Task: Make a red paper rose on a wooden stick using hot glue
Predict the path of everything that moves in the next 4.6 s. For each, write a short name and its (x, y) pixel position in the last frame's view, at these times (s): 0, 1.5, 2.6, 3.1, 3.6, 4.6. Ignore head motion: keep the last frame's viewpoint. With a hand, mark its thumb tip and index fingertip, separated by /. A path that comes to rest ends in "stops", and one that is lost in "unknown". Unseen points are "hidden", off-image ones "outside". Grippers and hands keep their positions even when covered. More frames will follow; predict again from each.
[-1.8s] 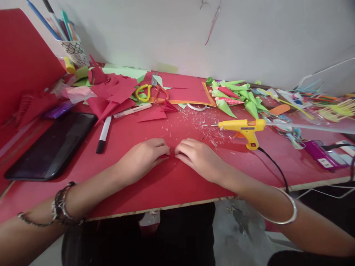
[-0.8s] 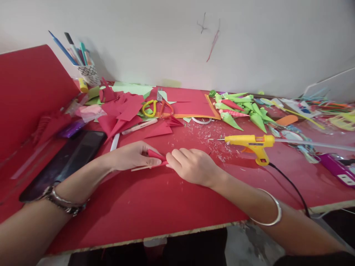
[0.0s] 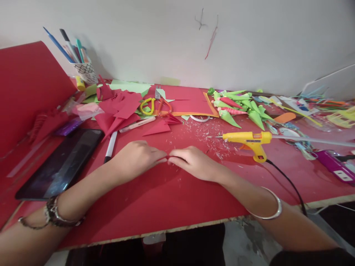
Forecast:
thin wooden stick: hidden hidden (168, 154) (163, 161) (162, 162) (163, 159)
small red paper roll: (168, 157) (170, 158) (135, 148) (130, 133) (132, 143) (132, 143)
red paper piece: (172, 120) (172, 120) (172, 120) (172, 120) (172, 120) (168, 110)
left hand: (164, 158)/(160, 163) (164, 159)/(159, 164) (130, 146)/(128, 150) (132, 135)/(123, 131) (165, 126)/(167, 111) (161, 114)/(160, 117)
right hand: (170, 159)/(171, 164) (172, 163)/(178, 169) (175, 162)/(178, 167) stops

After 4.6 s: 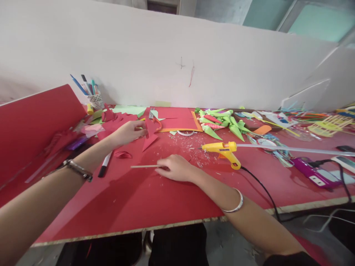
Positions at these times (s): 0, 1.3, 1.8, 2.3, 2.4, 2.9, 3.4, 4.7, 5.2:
thin wooden stick: (149, 167) (158, 143) (153, 148) (153, 148) (158, 144) (156, 142) (150, 188) hidden hidden
small red paper roll: (123, 154) (123, 154) (124, 155) (132, 148) (135, 145) stops
red paper piece: (152, 128) (155, 171) (154, 178) (154, 178) (154, 178) (155, 181) (142, 189) (149, 179) (148, 176)
left hand: (148, 131)/(149, 133) (150, 182)/(153, 165) (120, 160)/(124, 150) (132, 150)/(130, 141) (133, 152)/(132, 140) (153, 187)/(158, 176) (144, 192)/(148, 181) (149, 183)/(152, 181) (150, 184)/(151, 185)
right hand: (157, 171)/(164, 173) (158, 155)/(159, 159) (155, 161)/(157, 165) (155, 160)/(152, 159) (158, 155)/(154, 149) (167, 151)/(162, 142) (164, 182)/(162, 184) (162, 184)/(157, 182) (159, 185)/(159, 185)

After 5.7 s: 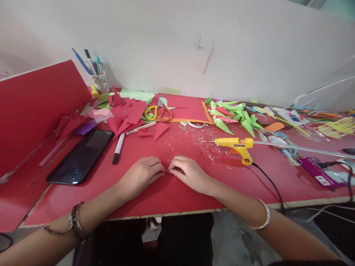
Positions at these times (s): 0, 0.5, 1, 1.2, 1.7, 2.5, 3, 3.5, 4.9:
thin wooden stick: hidden hidden hidden hidden hidden (163, 165) (160, 172) hidden hidden
red paper piece: (166, 168) (164, 166) (166, 165) (166, 166) (169, 163) (154, 159) (159, 170) (160, 176) (147, 183)
left hand: (164, 173)/(162, 174) (165, 169)/(160, 171) (162, 170)/(161, 172) (163, 170)/(160, 172) (160, 169)/(162, 171) (160, 166)/(157, 164) (164, 168)/(150, 193) (165, 179)/(155, 190) (156, 180)/(144, 197)
right hand: (171, 170)/(170, 173) (174, 173)/(171, 173) (176, 174)/(173, 175) (174, 174)/(173, 174) (175, 171)/(174, 173) (175, 166)/(165, 163) (168, 173)/(169, 169) (167, 177)/(173, 189) (162, 180)/(165, 180)

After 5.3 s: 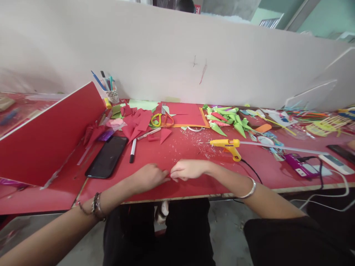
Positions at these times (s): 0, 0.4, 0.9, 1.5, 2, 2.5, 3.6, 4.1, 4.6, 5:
thin wooden stick: hidden hidden hidden (168, 167) (177, 134) stops
red paper piece: (168, 176) (163, 167) (166, 167) (165, 166) (152, 151) (163, 147) (170, 143) (171, 143) (167, 141) (168, 143)
left hand: (169, 177)/(162, 179) (165, 169)/(157, 174) (164, 168)/(159, 169) (160, 163)/(155, 167) (149, 156)/(142, 159) (168, 151)/(170, 147) (171, 151)/(170, 147) (169, 146)/(171, 147) (169, 146)/(171, 144) (168, 145)/(170, 144)
right hand: (171, 176)/(178, 182) (168, 167)/(169, 168) (171, 168)/(171, 169) (168, 171)/(172, 176) (185, 139)/(182, 133) (163, 152)/(162, 140) (172, 144)/(167, 142) (172, 145)/(172, 139) (170, 145)/(168, 143) (169, 147)/(168, 149)

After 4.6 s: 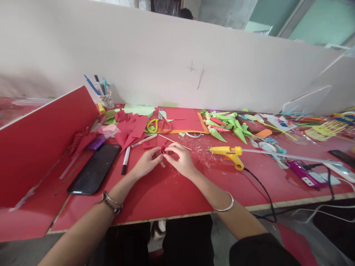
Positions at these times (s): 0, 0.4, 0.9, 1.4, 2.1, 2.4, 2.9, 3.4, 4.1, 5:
left hand: (166, 155)/(168, 153) (165, 154)/(167, 152) (166, 156)/(168, 153) (165, 154)/(169, 156) (166, 155)/(169, 161) (167, 155)/(168, 161) (164, 150)/(169, 153) (164, 151)/(167, 154) (163, 152)/(165, 152) (163, 152)/(165, 150)
right hand: (167, 154)/(164, 152) (166, 156)/(164, 159) (166, 159)/(166, 161) (167, 158)/(166, 160) (169, 151)/(167, 151) (170, 151)/(170, 150) (169, 154)/(166, 154) stops

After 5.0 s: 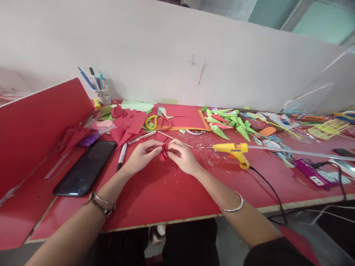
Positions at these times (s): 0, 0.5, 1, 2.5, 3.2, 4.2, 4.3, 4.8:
red paper piece: (164, 151) (164, 152) (162, 153) (165, 152) (159, 146) (157, 149) (157, 149) (146, 138)
yellow hot glue gun: (234, 150) (234, 150) (234, 150) (234, 150) (234, 150) (233, 150) (232, 149) (228, 115)
left hand: (162, 148)/(165, 147) (162, 148)/(164, 149) (158, 149)/(164, 150) (164, 151)/(167, 149) (157, 142)/(162, 142) (158, 146)/(163, 148) (158, 146)/(163, 148) (147, 139)/(147, 140)
right hand: (168, 152)/(165, 153) (168, 154)/(165, 157) (167, 155)/(165, 158) (166, 155)/(167, 156) (165, 154)/(165, 156) (238, 162)/(241, 157) (238, 160)/(238, 158) (233, 127)/(231, 125)

